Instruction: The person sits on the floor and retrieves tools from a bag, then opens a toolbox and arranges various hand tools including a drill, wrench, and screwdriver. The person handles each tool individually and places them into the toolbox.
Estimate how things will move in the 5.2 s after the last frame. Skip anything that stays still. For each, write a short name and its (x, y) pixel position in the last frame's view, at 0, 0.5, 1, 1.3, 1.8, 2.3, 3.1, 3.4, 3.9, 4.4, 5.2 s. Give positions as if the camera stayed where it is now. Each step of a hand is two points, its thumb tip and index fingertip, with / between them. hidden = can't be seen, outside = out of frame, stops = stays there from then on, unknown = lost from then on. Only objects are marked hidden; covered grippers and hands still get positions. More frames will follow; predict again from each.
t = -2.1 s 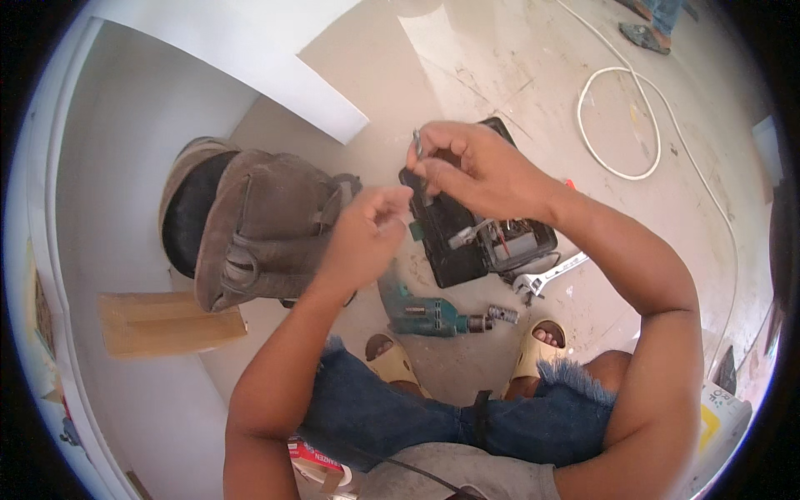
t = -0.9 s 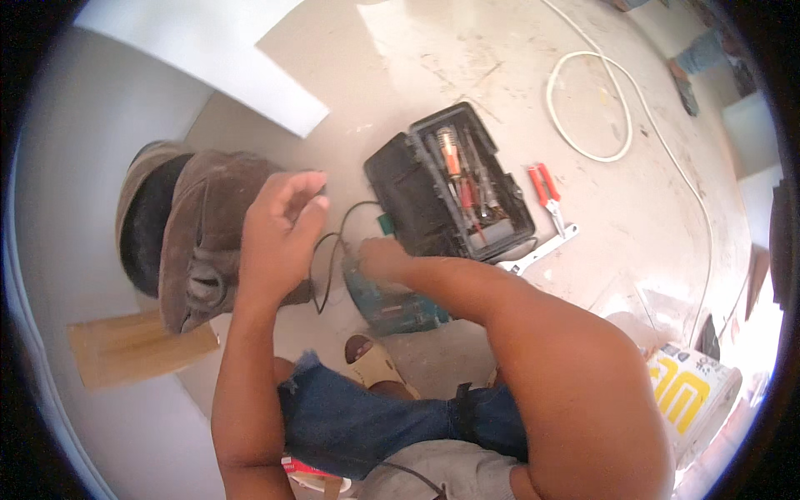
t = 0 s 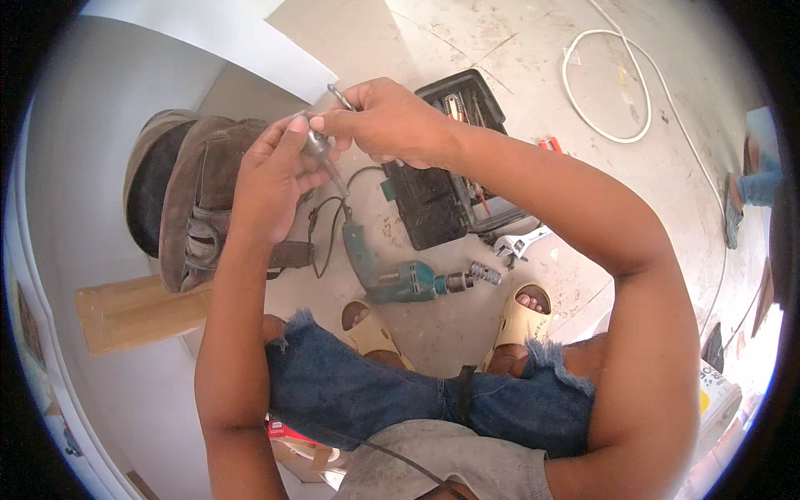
small metal drill bit: (340, 97) (329, 105) (420, 98) (544, 123) hidden hidden hidden hidden hidden hidden hidden
metal hole saw arbor: (322, 155) (319, 164) (319, 171) (320, 167) (323, 168) (300, 179) (213, 184) (204, 192) (201, 196) (205, 208) (153, 338)
silver adjustable wrench: (520, 244) (520, 244) (520, 244) (520, 244) (524, 234) (502, 253) (311, 174) (337, 178) (359, 173) (360, 179) (393, 199)
left hand: (296, 120)/(314, 124) (296, 122)/(311, 129) (299, 126)/(311, 139) (307, 134)/(313, 140) (308, 135)/(310, 140) (297, 131)/(315, 135) (313, 127)/(343, 123) (322, 133)/(353, 133) (328, 139)/(357, 138) (331, 142)/(359, 142) (369, 181)/(377, 220)
right hand: (316, 125)/(330, 139) (312, 132)/(333, 142) (421, 103)/(427, 109) (547, 134)/(552, 137) (547, 235)/(549, 221) (541, 265)/(556, 258) (412, 181)/(441, 210) (400, 184)/(426, 209) (397, 188)/(429, 213) (394, 190)/(427, 217) (416, 223)/(465, 187)

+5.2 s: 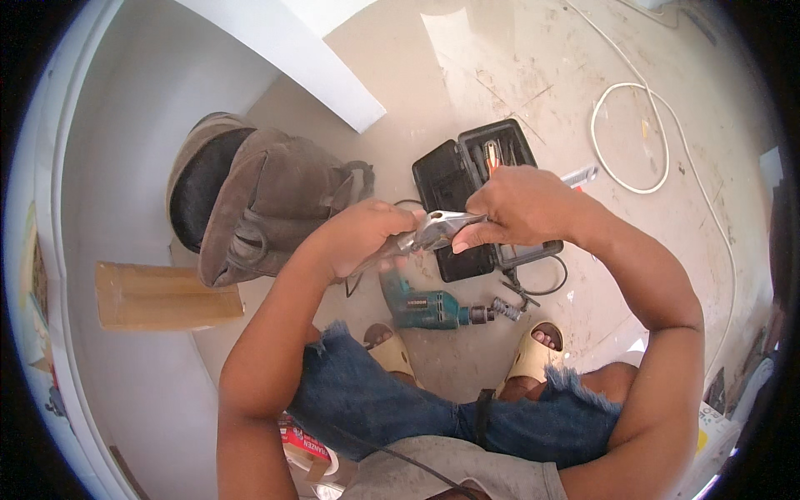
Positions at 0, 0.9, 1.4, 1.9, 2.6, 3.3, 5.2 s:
metal hole saw arbor: (390, 249) (417, 216) (417, 214) (421, 214) (424, 211) (421, 211) (367, 222)
silver adjustable wrench: (460, 221) (454, 171) (454, 168) (450, 167) (456, 163) (456, 164) (595, 260)
left hand: (422, 210)/(422, 245) (414, 171)/(429, 179) (413, 170)/(424, 179) (413, 171)/(423, 177) (415, 174)/(423, 178) (410, 186)/(428, 196) (378, 188)/(388, 184)
right hand: (459, 250)/(501, 225) (431, 200)/(435, 213) (436, 198)/(435, 198) (437, 199)/(436, 201) (440, 198)/(441, 199) (450, 187)/(455, 172) (523, 235)/(525, 234)

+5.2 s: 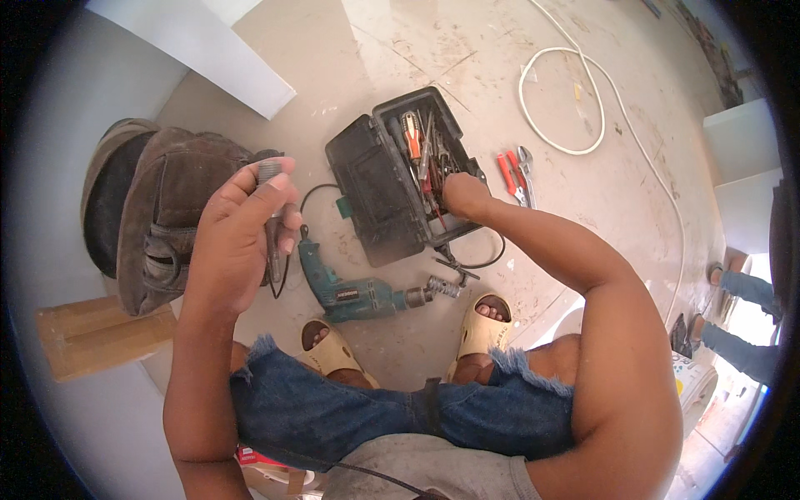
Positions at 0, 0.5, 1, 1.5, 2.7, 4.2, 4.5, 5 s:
left hand: (278, 173)/(291, 167) (296, 165)/(307, 159) (297, 169)/(307, 161) (295, 170)/(304, 164) (289, 176)/(297, 168) (286, 178)/(295, 168) (286, 179)/(296, 170) (295, 178)/(300, 168)
right hand: (452, 203)/(455, 202) (441, 167)/(447, 174) (423, 156)/(433, 156) (453, 157)/(454, 150) (439, 155)/(440, 150) (437, 153)/(434, 141) (433, 144)/(430, 137) (426, 180)/(426, 167)

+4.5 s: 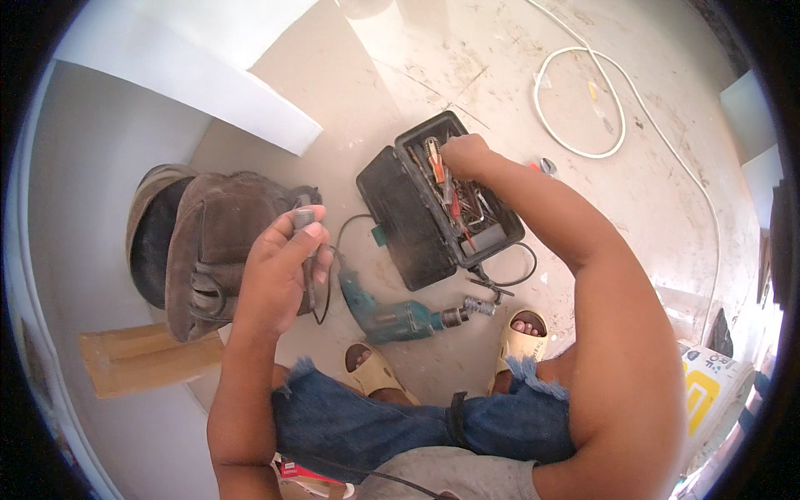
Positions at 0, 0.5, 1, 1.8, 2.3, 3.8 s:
bunch of orange and red screwdrivers: (439, 170) (439, 170) (439, 170) (435, 171) (432, 170) (519, 189)
right hand: (458, 170)/(455, 163) (454, 206)/(453, 193) (448, 185)/(453, 181) (446, 169)/(458, 156) (441, 176)/(449, 163) (524, 207)/(532, 187)

